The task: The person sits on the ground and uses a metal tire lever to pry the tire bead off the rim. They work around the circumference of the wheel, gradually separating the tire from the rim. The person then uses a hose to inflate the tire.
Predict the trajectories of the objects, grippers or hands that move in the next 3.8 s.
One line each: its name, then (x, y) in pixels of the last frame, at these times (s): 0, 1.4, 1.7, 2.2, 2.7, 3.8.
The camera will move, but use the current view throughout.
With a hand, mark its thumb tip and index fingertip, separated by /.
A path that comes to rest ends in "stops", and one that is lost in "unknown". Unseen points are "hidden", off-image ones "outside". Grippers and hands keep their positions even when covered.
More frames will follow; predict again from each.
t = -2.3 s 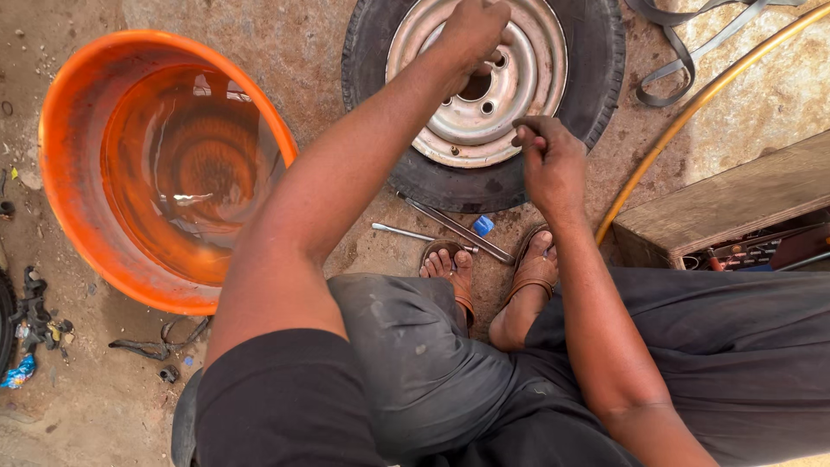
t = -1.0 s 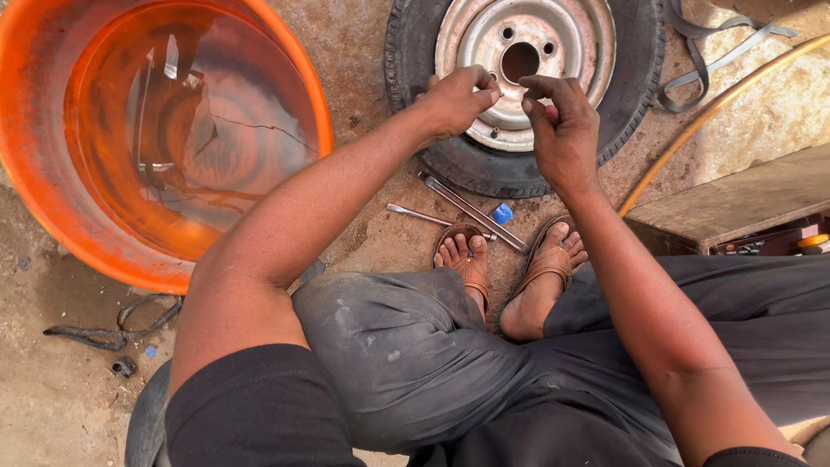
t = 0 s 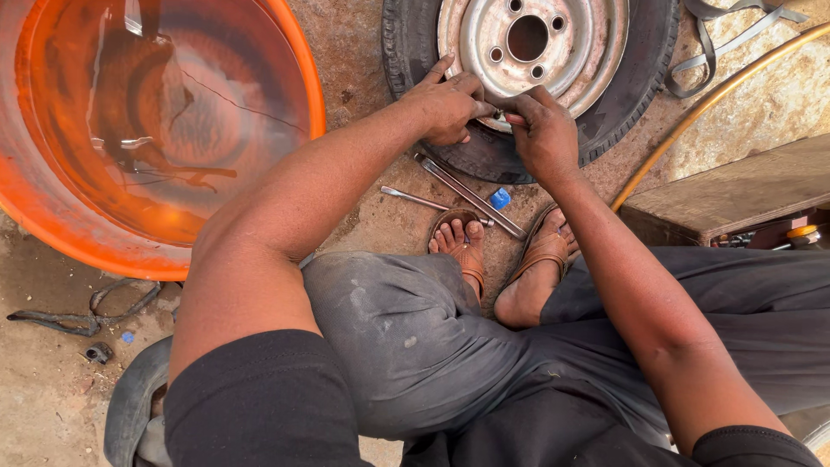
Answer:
small red-handled valve tool: (514, 118) (522, 86) (521, 87) (515, 88) (515, 90) (507, 97)
right hand: (511, 115)/(509, 101) (522, 87)/(528, 72) (518, 89)/(525, 77) (517, 91)/(519, 68) (520, 89)/(517, 63) (501, 89)/(501, 55)

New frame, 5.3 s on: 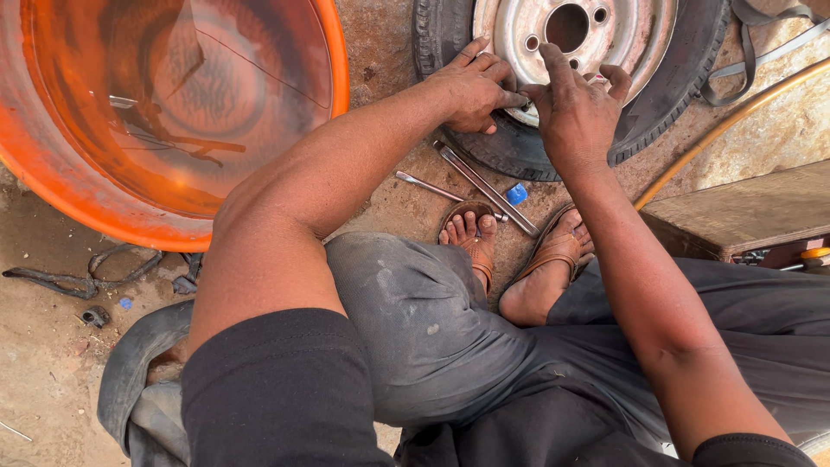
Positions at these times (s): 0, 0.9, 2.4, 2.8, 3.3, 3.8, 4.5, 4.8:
yellow air hose with metal chuck: (721, 125) (721, 125) (721, 125) (721, 125) (721, 125) outside outside outside
left hand: (490, 133)/(524, 102) (490, 133)/(524, 104) (488, 135)/(518, 86) (485, 136)/(502, 74) (487, 131)/(504, 82) (504, 111)/(509, 88) (508, 108)/(512, 85) (510, 93)/(522, 91)
right hand: (530, 86)/(543, 46) (537, 85)/(538, 56) (552, 74)/(545, 63) (546, 103)/(534, 98) (540, 191)/(532, 166) (605, 195)/(631, 195) (686, 127)/(716, 111) (646, 172)/(680, 109)

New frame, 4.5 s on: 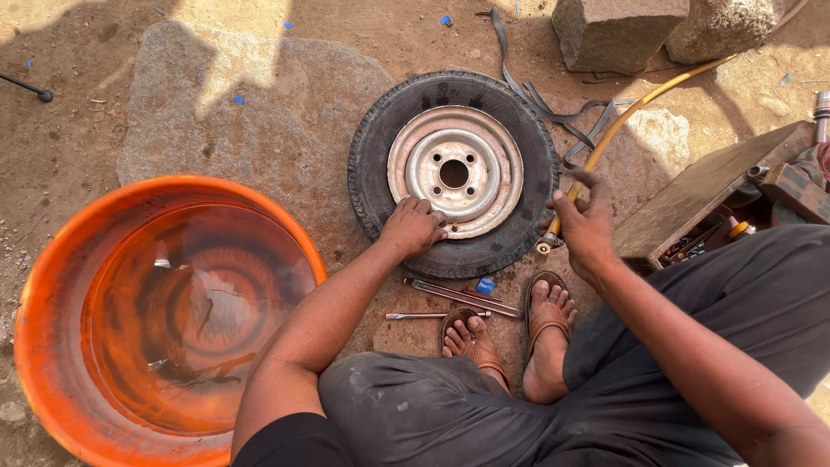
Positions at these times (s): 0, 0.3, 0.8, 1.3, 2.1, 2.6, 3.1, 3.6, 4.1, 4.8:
yellow air hose with metal chuck: (625, 117) (610, 107) (617, 123) (625, 154) (639, 148) (637, 150) (627, 162) (634, 154) (623, 166) (629, 164)
left hand: (445, 234)/(441, 219) (441, 225)/(450, 220) (444, 235)/(452, 232) (447, 236)/(430, 231) (417, 236)/(400, 236) (411, 232)/(397, 236) (421, 234)/(399, 237) (421, 237)/(409, 248) (434, 230)/(419, 233) (432, 211)/(427, 207)
right hand: (560, 195)/(574, 177) (540, 234)/(536, 189) (503, 281)/(499, 254) (488, 275)/(480, 261) (461, 269)/(452, 256) (464, 269)/(451, 253) (469, 268)/(456, 248) (463, 268)/(454, 251) (468, 266)/(460, 256) (485, 246)/(485, 230)

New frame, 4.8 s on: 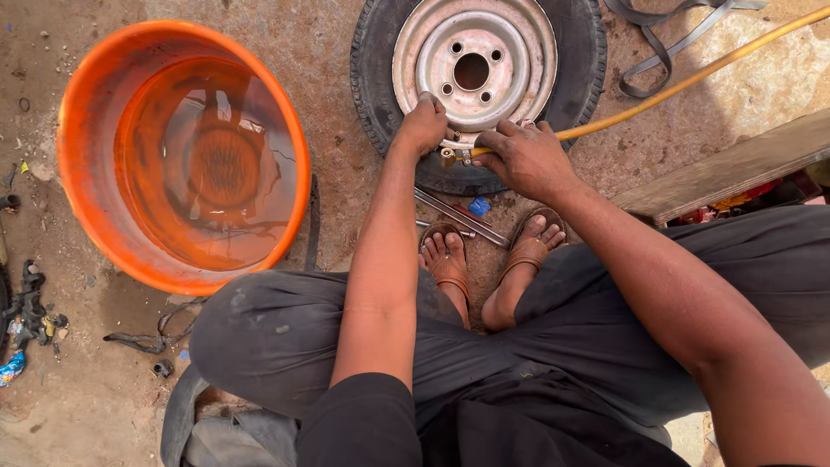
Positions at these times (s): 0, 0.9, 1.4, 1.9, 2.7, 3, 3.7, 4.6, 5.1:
yellow air hose with metal chuck: (668, 93) (657, 94) hidden hidden (663, 157) (656, 162) (668, 159) stops
left hand: (442, 112)/(440, 107) (453, 100)/(450, 97) (450, 101)/(450, 91) (451, 97)/(454, 92) (454, 94)/(459, 93) (453, 96)/(458, 91) (457, 99)/(463, 92) (454, 99)/(462, 94) (453, 98)/(463, 100)

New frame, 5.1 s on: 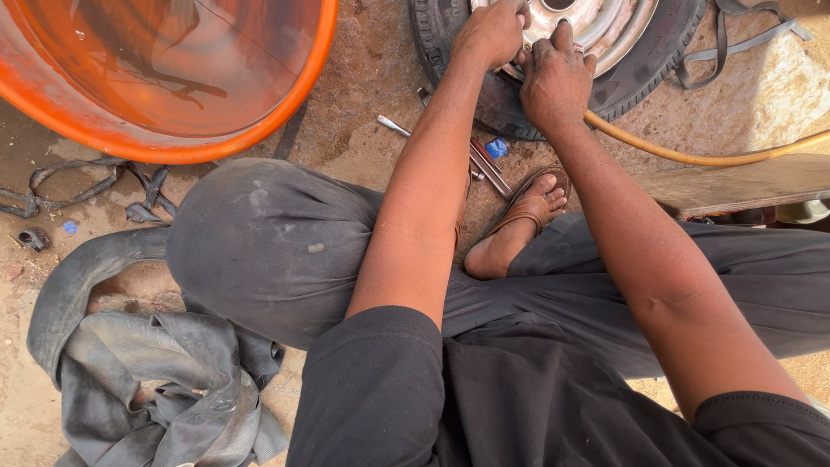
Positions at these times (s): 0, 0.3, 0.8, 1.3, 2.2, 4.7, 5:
left hand: (520, 13)/(526, 19) (523, 12)/(527, 21) (523, 17)/(529, 23) (529, 25)/(519, 53) (527, 31)/(511, 53) (520, 49)/(512, 51) (515, 52)/(500, 51)
right hand: (523, 52)/(537, 62) (525, 54)/(538, 63) (525, 54)/(539, 59) (527, 52)/(537, 54) (554, 45)/(566, 41) (568, 47)/(582, 54) (568, 45)/(579, 50)

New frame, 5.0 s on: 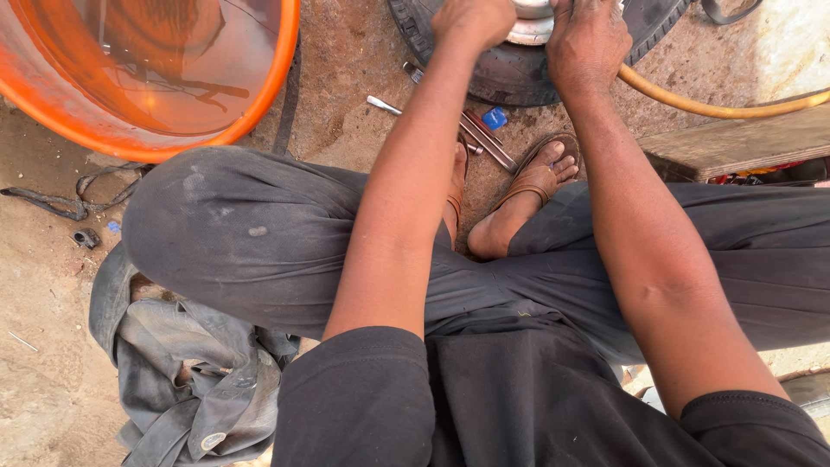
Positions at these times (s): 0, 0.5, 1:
yellow air hose with metal chuck: (713, 112) (691, 113) (677, 111)
left hand: (505, 5)/(491, 6) (491, 14)/(501, 25) (505, 6)/(491, 36)
right hand: outside outside (523, 6)/outside

